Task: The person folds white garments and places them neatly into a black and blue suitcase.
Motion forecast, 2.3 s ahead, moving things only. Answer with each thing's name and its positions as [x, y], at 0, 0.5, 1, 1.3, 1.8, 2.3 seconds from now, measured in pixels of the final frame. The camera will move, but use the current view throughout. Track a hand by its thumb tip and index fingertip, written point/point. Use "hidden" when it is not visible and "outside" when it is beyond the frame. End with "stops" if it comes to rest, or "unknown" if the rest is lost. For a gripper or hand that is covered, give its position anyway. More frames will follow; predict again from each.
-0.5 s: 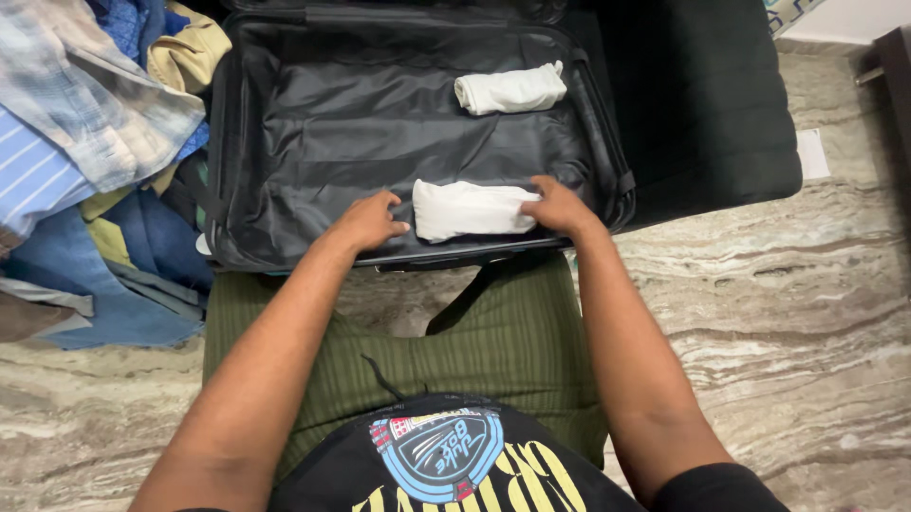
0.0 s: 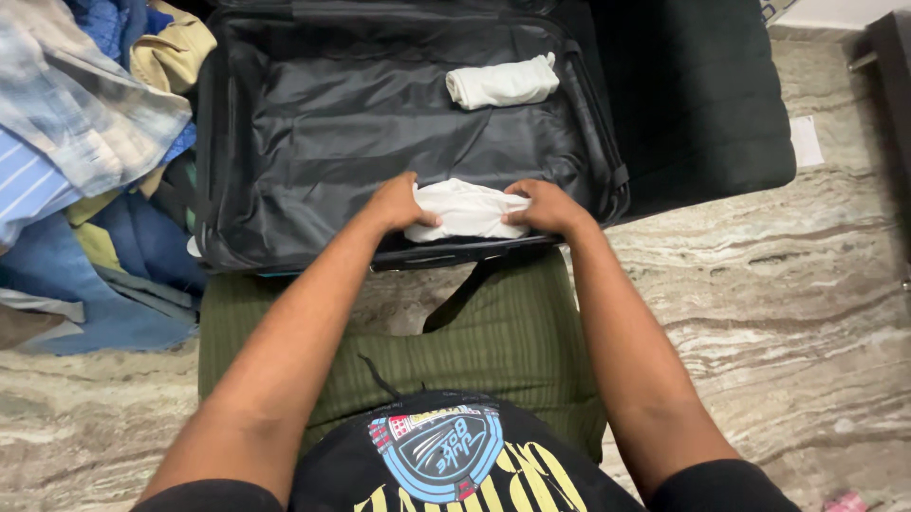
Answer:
folded white garment: [467, 210] [478, 200] [457, 184] [463, 197] [458, 194] [406, 125]
left hand: [437, 225]/[416, 183] [437, 209]/[434, 186] [428, 187]/[421, 166] [430, 195]/[426, 172] [422, 192]/[419, 169] [364, 144]/[347, 115]
right hand: [507, 221]/[510, 193] [525, 194]/[521, 174] [535, 179]/[533, 168] [508, 189]/[525, 174] [505, 192]/[506, 188] [454, 132]/[464, 115]

